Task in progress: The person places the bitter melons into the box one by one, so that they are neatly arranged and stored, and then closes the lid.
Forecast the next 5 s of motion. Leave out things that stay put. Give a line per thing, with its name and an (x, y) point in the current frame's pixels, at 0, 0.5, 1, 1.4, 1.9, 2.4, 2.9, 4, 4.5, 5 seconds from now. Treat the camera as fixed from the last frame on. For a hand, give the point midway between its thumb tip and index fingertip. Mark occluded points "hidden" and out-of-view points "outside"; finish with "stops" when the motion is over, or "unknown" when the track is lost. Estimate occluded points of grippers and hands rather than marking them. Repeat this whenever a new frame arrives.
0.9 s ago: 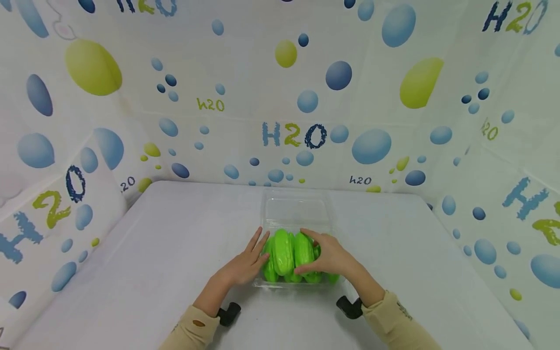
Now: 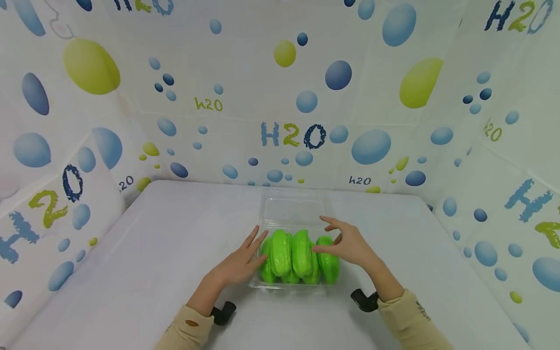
clear plastic hinged box lid: (294, 210) (294, 210) (295, 208) (296, 208) (297, 204) (299, 192) (301, 206) (300, 250) stops
left hand: (260, 241) (250, 207) (250, 206) (253, 209) (254, 204) (253, 202) (250, 218) (249, 246) (248, 256) (246, 274)
right hand: (309, 233) (329, 210) (328, 209) (326, 213) (327, 208) (332, 205) (336, 222) (337, 250) (340, 262) (342, 276)

